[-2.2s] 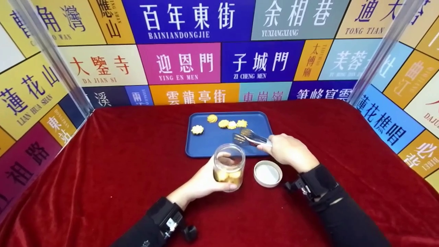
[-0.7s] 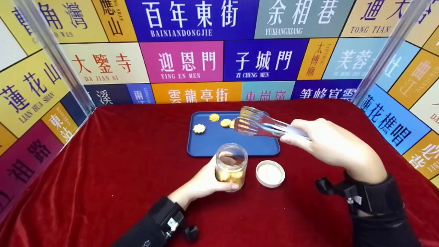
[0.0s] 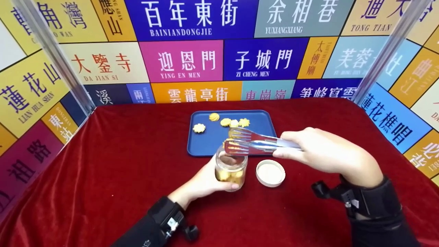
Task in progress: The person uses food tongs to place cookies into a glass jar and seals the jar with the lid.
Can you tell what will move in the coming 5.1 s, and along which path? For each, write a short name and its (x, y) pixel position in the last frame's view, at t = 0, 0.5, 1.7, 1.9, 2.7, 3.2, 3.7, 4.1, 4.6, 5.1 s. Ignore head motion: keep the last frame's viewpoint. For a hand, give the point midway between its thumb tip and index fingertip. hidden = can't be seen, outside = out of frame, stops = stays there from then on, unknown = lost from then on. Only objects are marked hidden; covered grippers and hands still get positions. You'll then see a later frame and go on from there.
metal food tongs: (259, 143) (260, 143) (262, 141) (264, 139) (278, 116) (265, 118) (254, 120) (255, 122) (258, 125) (269, 135)
yellow butter cookie: (235, 143) (234, 143) (231, 163) stops
yellow butter cookie: (244, 122) (244, 122) (244, 122) (244, 122) (244, 122) (244, 122) (244, 122) (246, 121) (251, 123) (261, 130)
right hand: (281, 151) (281, 152) (282, 150) (284, 149) (291, 124) (276, 126) (266, 125) (266, 127) (272, 129) (281, 140)

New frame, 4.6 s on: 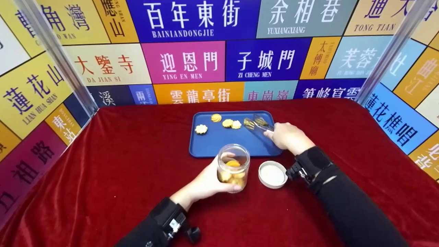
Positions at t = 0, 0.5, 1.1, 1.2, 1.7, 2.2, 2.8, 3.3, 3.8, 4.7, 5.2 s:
metal food tongs: (261, 126) (272, 136) (275, 130) (276, 127) (280, 118) (278, 116) (267, 135) (262, 148) (262, 148) (274, 127) (265, 129)
yellow butter cookie: (253, 124) (263, 131) (264, 128) (264, 124) (265, 112) (260, 110) (244, 132) (237, 147) (232, 168) stops
right hand: (274, 130) (284, 142) (290, 138) (291, 136) (295, 127) (294, 126) (286, 143) (282, 156) (284, 156) (291, 136) (279, 136)

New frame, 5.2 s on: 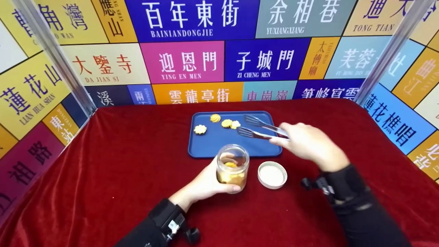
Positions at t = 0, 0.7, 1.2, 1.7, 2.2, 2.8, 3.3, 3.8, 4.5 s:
metal food tongs: (264, 130) (240, 124) (239, 122) (239, 120) (252, 113) (258, 111) (261, 120) (269, 122) (263, 132)
yellow butter cookie: (226, 123) (226, 123) (228, 122) (230, 119) (243, 110) (246, 106) (247, 114) (250, 117) (239, 129)
right hand: (279, 136) (256, 126) (253, 125) (252, 122) (266, 118) (274, 118) (278, 129) (286, 130) (284, 140)

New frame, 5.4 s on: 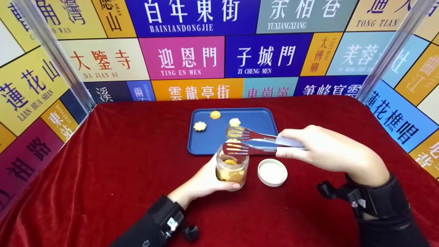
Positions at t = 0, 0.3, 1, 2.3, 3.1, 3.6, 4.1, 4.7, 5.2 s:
metal food tongs: (259, 142) (259, 141) (266, 126) (262, 128) (247, 124) (246, 123) (248, 123) (258, 119) (267, 113)
yellow butter cookie: (233, 143) (237, 160) stops
pale yellow butter cookie: (235, 122) (235, 122) (235, 122) (235, 122) (236, 121) (236, 121) (239, 120) (247, 114) (252, 107)
right hand: (282, 149) (282, 149) (286, 134) (275, 135) (261, 129) (258, 127) (261, 126) (273, 128) (283, 121)

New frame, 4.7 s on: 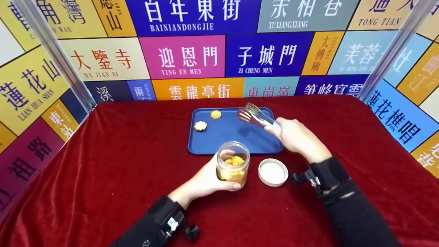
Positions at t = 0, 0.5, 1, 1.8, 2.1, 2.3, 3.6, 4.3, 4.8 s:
metal food tongs: (259, 119) (268, 113) (277, 104) (272, 122) (264, 138) (260, 142) (259, 144) (264, 123) (231, 124)
pale yellow butter cookie: (248, 113) (253, 107) (260, 96) (247, 116) (240, 136) (237, 141) (232, 165) hidden hidden
right hand: (274, 127) (284, 121) (295, 114) (292, 131) (288, 146) (284, 151) (284, 151) (281, 131) (250, 127)

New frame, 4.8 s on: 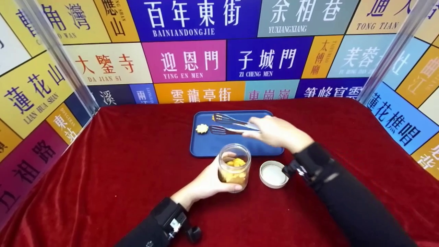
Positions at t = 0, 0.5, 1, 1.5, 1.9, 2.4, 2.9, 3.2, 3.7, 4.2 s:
metal food tongs: (233, 126) (218, 128) (215, 128) (218, 128) (226, 129) (238, 127) (254, 130) (264, 123) (269, 123) (275, 119)
pale yellow butter cookie: (202, 128) (202, 128) (203, 127) (207, 128) (214, 128) (223, 124) (239, 126) (247, 119) (253, 120) (255, 115)
right hand: (251, 129) (234, 128) (229, 131) (233, 131) (242, 133) (255, 132) (272, 135) (280, 130) (286, 129) (293, 125)

